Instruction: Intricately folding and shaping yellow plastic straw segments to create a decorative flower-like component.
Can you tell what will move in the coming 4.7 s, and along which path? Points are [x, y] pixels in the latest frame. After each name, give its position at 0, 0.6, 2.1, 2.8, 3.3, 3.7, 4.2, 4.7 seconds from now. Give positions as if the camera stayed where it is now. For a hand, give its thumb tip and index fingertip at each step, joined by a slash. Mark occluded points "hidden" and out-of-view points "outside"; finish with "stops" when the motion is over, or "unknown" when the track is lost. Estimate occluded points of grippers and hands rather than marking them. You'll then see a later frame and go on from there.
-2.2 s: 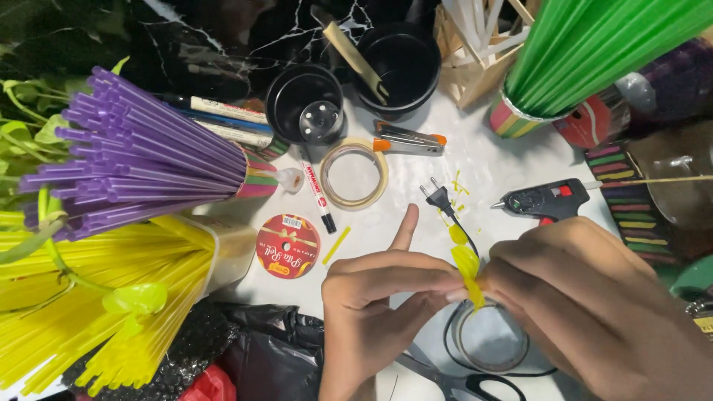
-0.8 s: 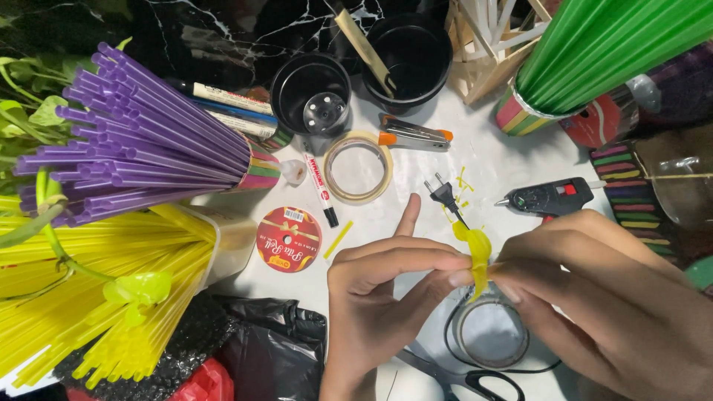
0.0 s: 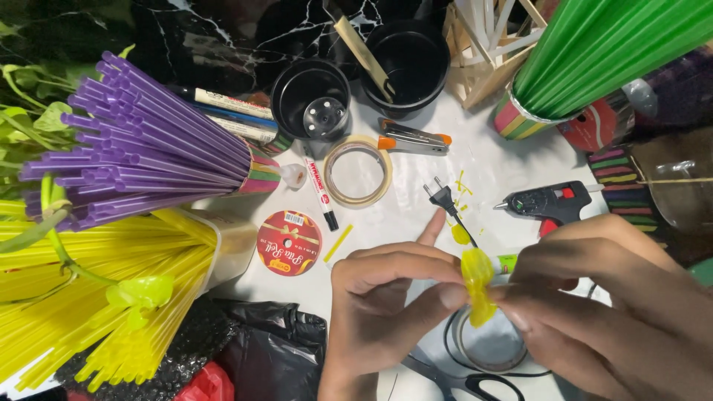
yellow plastic straw flower: [479, 287] [492, 323] [482, 347] [484, 348] [490, 348] [495, 358] [484, 348] [505, 313]
left hand: [465, 291]/[462, 280] [477, 319]/[475, 305] [466, 333]/[470, 325] [466, 339]/[474, 325] [474, 336]/[479, 332] [480, 337]/[479, 340] [473, 341]/[471, 340] [487, 311]/[489, 298]
right hand: [513, 315]/[485, 281] [525, 338]/[515, 332] [530, 365]/[535, 355] [513, 345]/[530, 346] [507, 352]/[527, 352] [521, 373]/[519, 352] [520, 334]/[554, 348] [528, 336]/[512, 325]

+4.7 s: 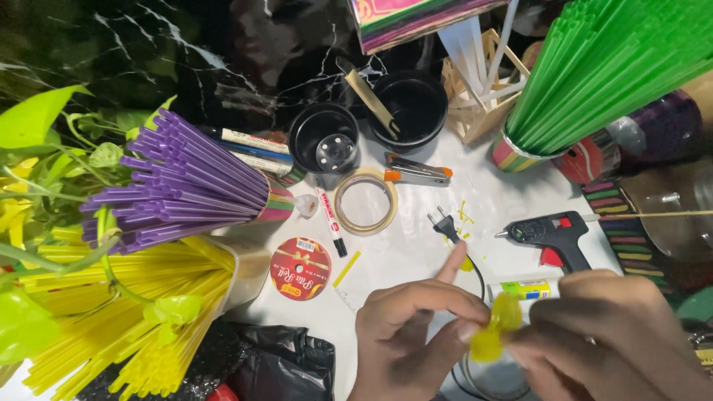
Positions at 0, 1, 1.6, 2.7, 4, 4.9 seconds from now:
yellow plastic straw flower: [496, 326] [500, 349] [502, 338] [490, 314] [490, 311] [489, 308]
left hand: [476, 322]/[479, 312] [484, 364]/[502, 355] [506, 348]/[517, 349] [487, 336]/[496, 314] [487, 343]/[494, 317] [496, 337]/[499, 315]
right hand: [518, 349]/[506, 341] [521, 355]/[551, 366] [524, 347]/[521, 340] [507, 330]/[517, 321] [511, 334]/[505, 323] [512, 329]/[512, 318]

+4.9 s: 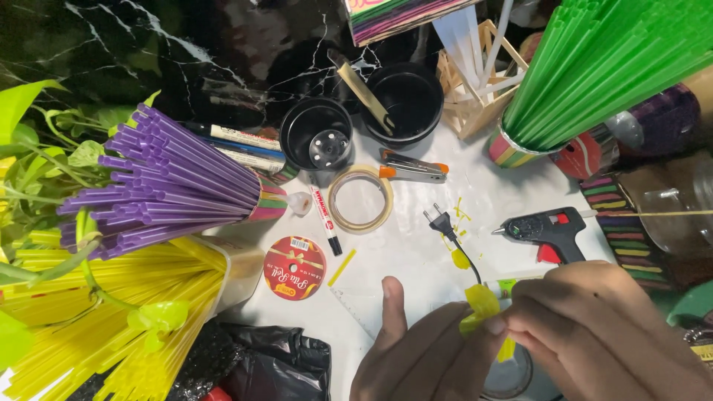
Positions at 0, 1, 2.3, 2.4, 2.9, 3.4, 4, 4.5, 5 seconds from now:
yellow plastic straw flower: [485, 310] [478, 306] [488, 317] [488, 317] [486, 314] [481, 333] [478, 333] [466, 317] [462, 319]
left hand: [492, 341]/[495, 319] [497, 353]/[490, 314] [485, 356]/[489, 326] [482, 352]/[489, 327] [485, 358]/[490, 325] [458, 338]/[478, 327] [462, 334]/[474, 318] [452, 321]/[455, 311] [448, 321]/[452, 312]
right hand: [509, 332]/[509, 320] [509, 350]/[486, 311] [525, 336]/[498, 322] [522, 339]/[498, 327] [525, 336]/[483, 321] [498, 333]/[511, 311] [502, 337]/[488, 318] [511, 365]/[468, 311] [514, 396]/[464, 309]

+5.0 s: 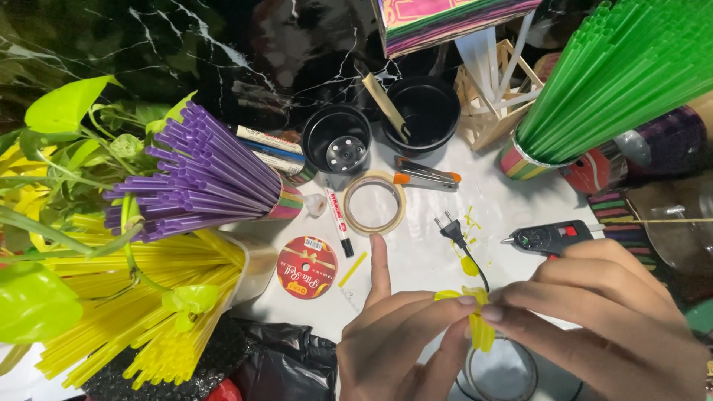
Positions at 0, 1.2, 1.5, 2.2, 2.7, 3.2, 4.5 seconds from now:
yellow plastic straw flower: [479, 314] [479, 308] [482, 310] [481, 308] [507, 328] [508, 322] [492, 381]
left hand: [464, 316]/[469, 307] [468, 313]/[465, 304] [471, 319]/[468, 314] [475, 316]/[463, 308] [489, 335]/[493, 322] [498, 333]/[508, 298] [485, 361]/[469, 327]
right hand: [528, 386]/[480, 306] [515, 325]/[497, 296] [506, 322]/[509, 309] [501, 324]/[509, 303] [527, 345]/[515, 308] [513, 327]/[502, 293] [530, 393]/[512, 363]

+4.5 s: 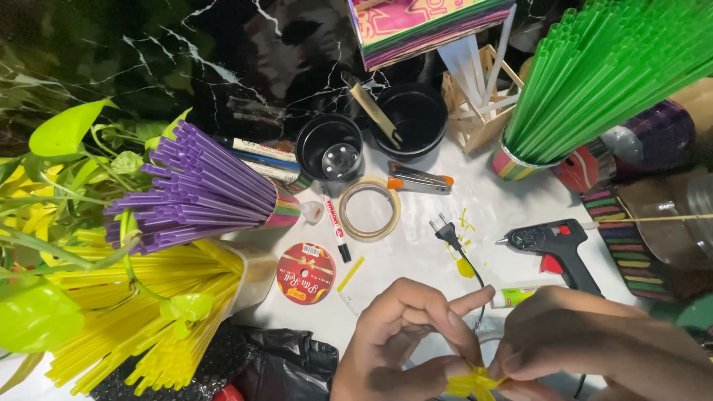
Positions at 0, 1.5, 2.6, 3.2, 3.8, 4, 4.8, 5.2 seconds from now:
yellow plastic straw flower: [475, 383] [491, 353] [478, 337] [485, 322] [484, 353] [488, 351] [470, 347] [476, 348]
left hand: [468, 364]/[452, 330] [478, 336]/[459, 319] [467, 348]/[463, 317] [462, 322]/[473, 308] [475, 344]/[486, 334] [478, 343]/[479, 334] [473, 344]/[467, 338] [475, 349]/[476, 343]
right hand: [511, 394]/[493, 365] [520, 376]/[521, 372] [503, 383]/[491, 348] [506, 333]/[515, 331] [511, 341]/[488, 333] [498, 335]/[483, 327] [500, 351]/[470, 336] [505, 355]/[458, 316]

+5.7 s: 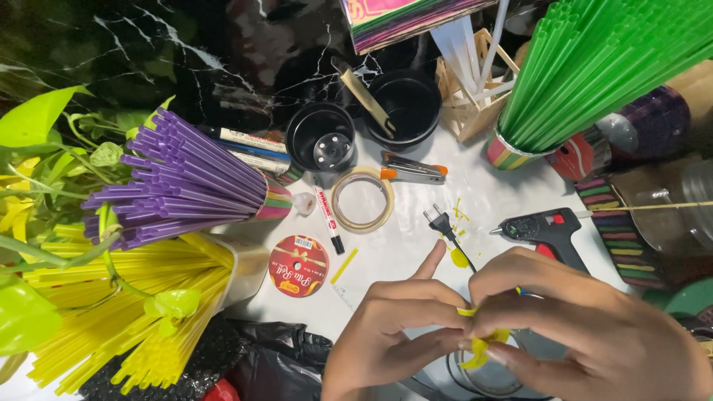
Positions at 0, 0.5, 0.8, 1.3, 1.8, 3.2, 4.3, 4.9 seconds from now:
yellow plastic straw flower: [481, 342] [483, 360] [476, 365] [476, 367] [467, 349] [468, 340] stops
left hand: [471, 336]/[470, 332] [467, 350]/[474, 344] [464, 351]/[473, 342] [460, 346]/[468, 342] [460, 337]/[468, 334] [466, 337]/[469, 324] [461, 331]/[462, 325] [463, 333]/[450, 320]
right hand: [494, 346]/[471, 339] [519, 366]/[497, 365] [507, 362]/[484, 360] [568, 388]/[489, 363] [504, 338]/[472, 341] [487, 335]/[466, 315] [469, 336]/[455, 304] [488, 335]/[433, 308]

